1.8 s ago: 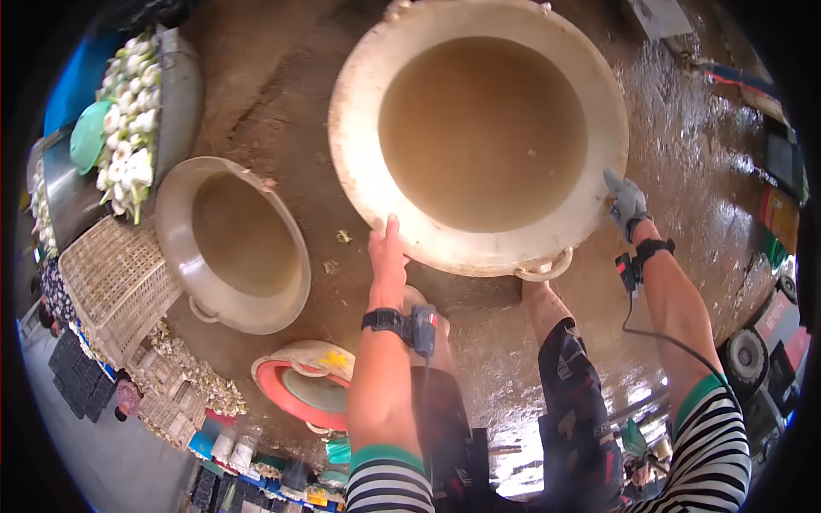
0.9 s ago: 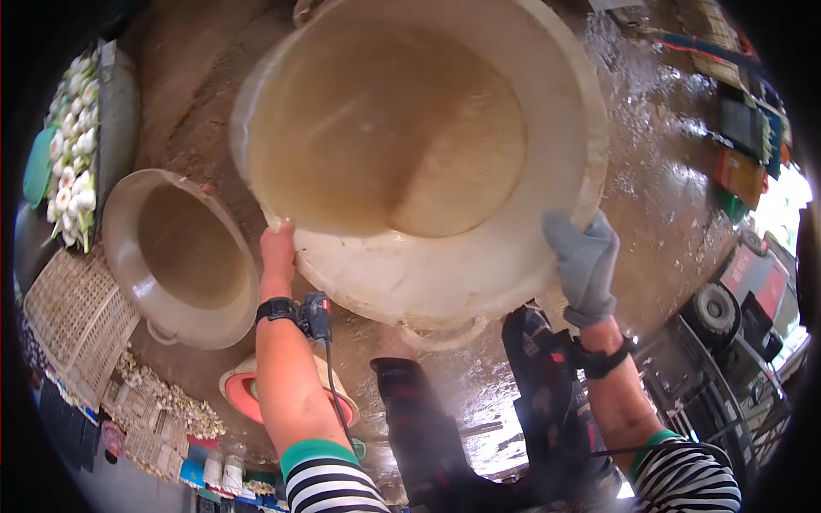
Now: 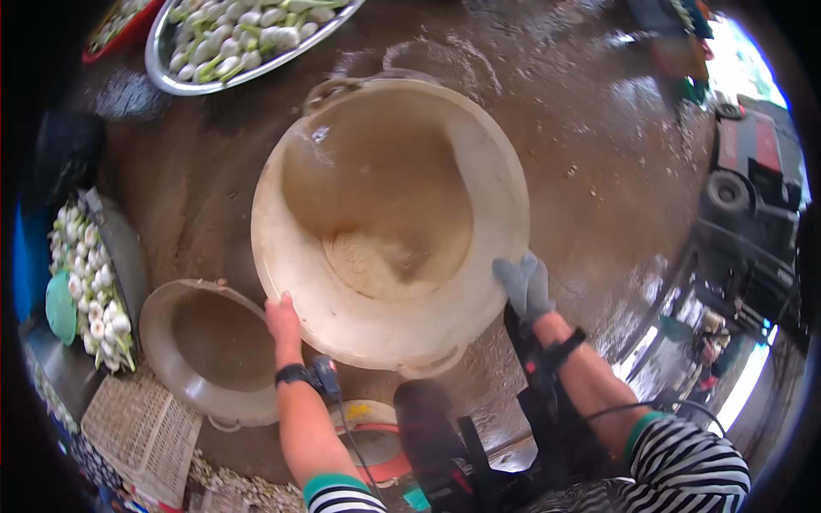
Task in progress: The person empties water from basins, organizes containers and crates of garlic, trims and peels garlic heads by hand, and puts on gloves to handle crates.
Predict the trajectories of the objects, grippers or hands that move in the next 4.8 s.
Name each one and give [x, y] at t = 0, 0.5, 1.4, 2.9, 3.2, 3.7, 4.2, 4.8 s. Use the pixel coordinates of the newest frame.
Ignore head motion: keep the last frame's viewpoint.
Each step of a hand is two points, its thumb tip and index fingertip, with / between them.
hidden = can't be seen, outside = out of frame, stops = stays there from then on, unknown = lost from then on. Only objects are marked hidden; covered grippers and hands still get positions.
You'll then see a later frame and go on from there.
large cream basin with handles: [390, 224] [358, 262] [552, 322] [466, 396] [410, 400] [368, 438] [410, 335] [376, 433]
nested stack of beige, red and green basins: [372, 444] [372, 444] [372, 444] [372, 444] [372, 444] [372, 444] [359, 450] [351, 489]
left hand: [287, 294]/[277, 298] [219, 259]/[208, 256] [604, 376]/[607, 368] [368, 462]/[367, 466] [374, 489]/[375, 473] [404, 468]/[411, 448] [413, 438]/[417, 425] [403, 488]/[403, 482]
right hand: [500, 261]/[498, 258] [431, 342]/[429, 335] [458, 371]/[449, 368] [598, 401]/[592, 387] [623, 353]/[612, 331] [537, 437]/[520, 430] [532, 405]/[521, 383] [421, 457]/[418, 450]

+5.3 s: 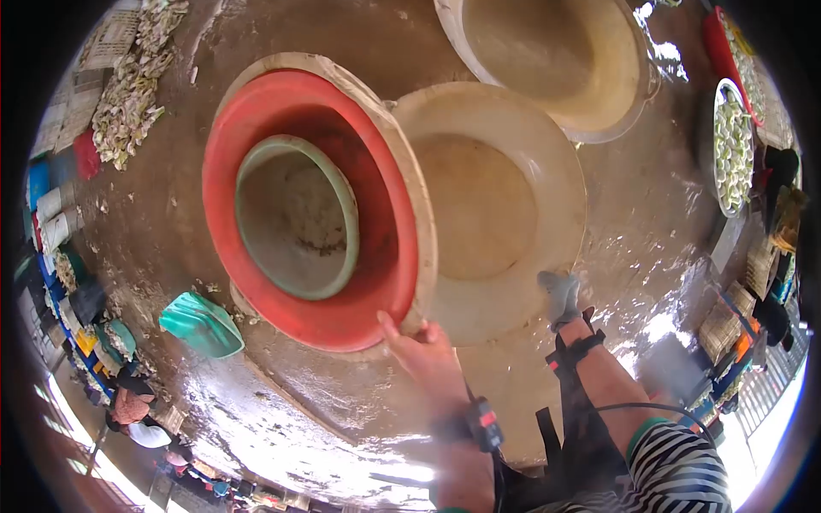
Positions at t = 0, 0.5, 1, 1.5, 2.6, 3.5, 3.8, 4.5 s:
large cream basin with handles: [472, 212] [462, 213] [451, 214] [420, 187] [661, 250] [690, 228] [676, 109] [567, 31]
nested stack of beige, red and green basins: [312, 209] [457, 230] [446, 225] [412, 189] [659, 249] [714, 216] [657, 98] [536, 19]
left hand: [430, 318]/[393, 315] [514, 352]/[503, 347] [466, 354]/[447, 340] [425, 329]/[417, 328] [560, 382]/[547, 361] [681, 216]/[673, 203] [591, 141]/[562, 124] [470, 46]/[449, 63]
right hand: [560, 270]/[543, 270] [591, 224]/[563, 220] [564, 238]/[561, 234] [542, 230]/[549, 213] [712, 319]/[703, 315] [688, 339]/[687, 329] [734, 234]/[726, 224] [645, 101]/[637, 114]

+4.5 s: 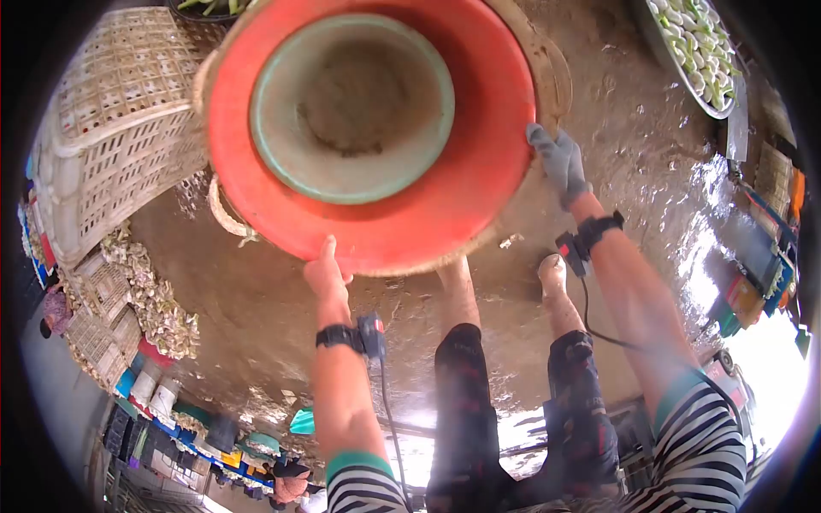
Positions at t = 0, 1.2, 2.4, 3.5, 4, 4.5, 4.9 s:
large cream basin with handles: [391, 122] [484, 175] [726, 227] [648, 40] [649, 32] stops
translucent beige basin with handles: [391, 116] [391, 116] [391, 116] [391, 116] [391, 137] [473, 173] [476, 197]
nested stack of beige, red and green basins: [363, 115] [455, 169] [717, 210] [606, 17] [631, 26] stops
left hand: [331, 236]/[333, 252] [379, 310]/[370, 295] [653, 277]/[646, 267] [523, 227]/[514, 221] [390, 234]/[386, 243] [455, 297]/[451, 297] [416, 297]/[409, 295]
right hand: [533, 130]/[537, 141] [685, 211]/[687, 251] unknown

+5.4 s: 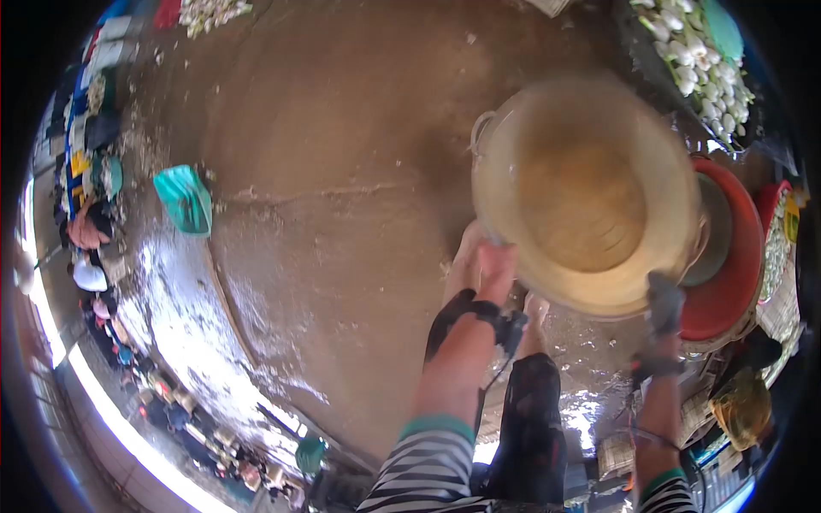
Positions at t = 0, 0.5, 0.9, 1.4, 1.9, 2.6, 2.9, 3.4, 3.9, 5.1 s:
large cream basin with handles: [718, 263] [718, 263] [718, 263] [718, 263] [718, 263] [705, 265] [708, 273] [740, 346] [620, 179] hidden
translucent beige basin with handles: [586, 198] [558, 189] [431, 334] [422, 350] [512, 251] [529, 146] [529, 146] [529, 146] hidden hidden
nested stack of beige, red and green basins: [716, 244] [716, 244] [716, 244] [716, 244] [716, 244] [692, 240] [689, 252] [714, 311] [555, 156] [537, 142]
left hand: [517, 244]/[509, 244] [558, 306]/[556, 295] [485, 406]/[482, 393] [457, 429]/[456, 416] [483, 391]/[475, 375] [588, 277]/[568, 270] [659, 304]/[641, 291] [648, 385]/[629, 371] [571, 318]/[553, 301] [493, 392]/[490, 391]
right hand: [651, 281]/[649, 286] [543, 260]/[562, 240] [377, 406]/[366, 385] [356, 420]/[353, 403] [610, 377]/[614, 355] [698, 342]/[693, 336] [708, 357]/[708, 351] [729, 440]/[726, 436] [678, 297]/[667, 298] [685, 418]/[682, 411]

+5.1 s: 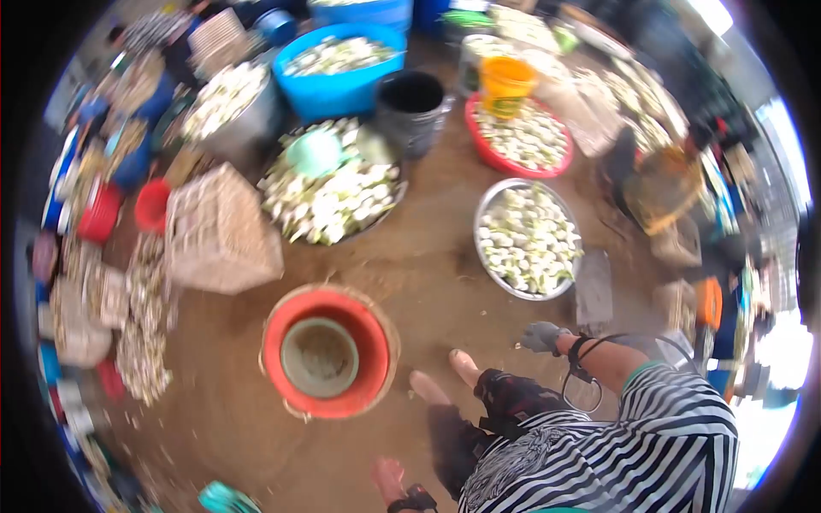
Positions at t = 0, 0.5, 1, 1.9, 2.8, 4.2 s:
beige perforated plastic crate: [222, 233] [222, 233] [222, 233] [215, 248] [213, 239] [286, 235]
left hand: [380, 457]/[384, 458] [384, 400]/[384, 395] [297, 366]/[303, 361] [165, 239]/[164, 253] [175, 235]/[172, 240] [277, 348]/[285, 336]
right hand: [520, 344]/[523, 340] [537, 338]/[542, 341] [446, 269]/[450, 268] [382, 191]/[383, 192] [374, 180]/[375, 187] [386, 222]/[376, 185]

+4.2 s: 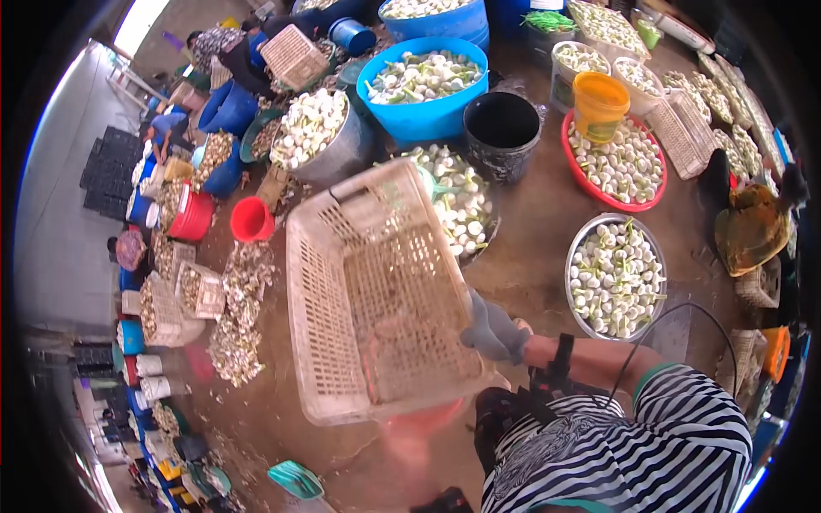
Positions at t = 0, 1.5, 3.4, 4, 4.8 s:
beige perforated plastic crate: [382, 295] [475, 499] [347, 326] [393, 324] [393, 324]
left hand: [372, 430]/[378, 410] [494, 496]/[499, 506] [389, 342]/[385, 344] [446, 341]/[450, 339] [467, 341]/[471, 343]
right hand: [467, 333]/[461, 292] [514, 277]/[522, 280] [632, 281]/[630, 279] [596, 247]/[598, 243] [528, 141]/[528, 152]

